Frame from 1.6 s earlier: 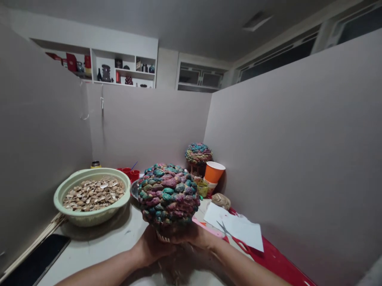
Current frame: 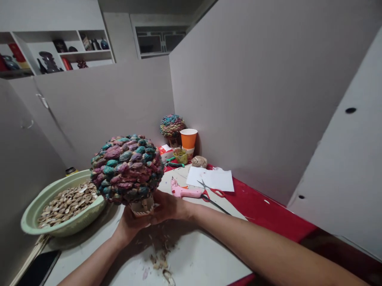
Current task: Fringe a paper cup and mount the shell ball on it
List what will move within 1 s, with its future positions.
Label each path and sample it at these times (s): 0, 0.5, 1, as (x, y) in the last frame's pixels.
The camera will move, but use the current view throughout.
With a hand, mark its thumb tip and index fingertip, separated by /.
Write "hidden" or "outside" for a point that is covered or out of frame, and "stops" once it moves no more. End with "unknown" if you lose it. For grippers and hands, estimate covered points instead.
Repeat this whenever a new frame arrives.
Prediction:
left hand: (155, 217)/(152, 202) (154, 220)/(152, 201) (148, 224)/(147, 204)
right hand: (152, 230)/(138, 196) (148, 229)/(138, 198) (153, 199)/(144, 199)

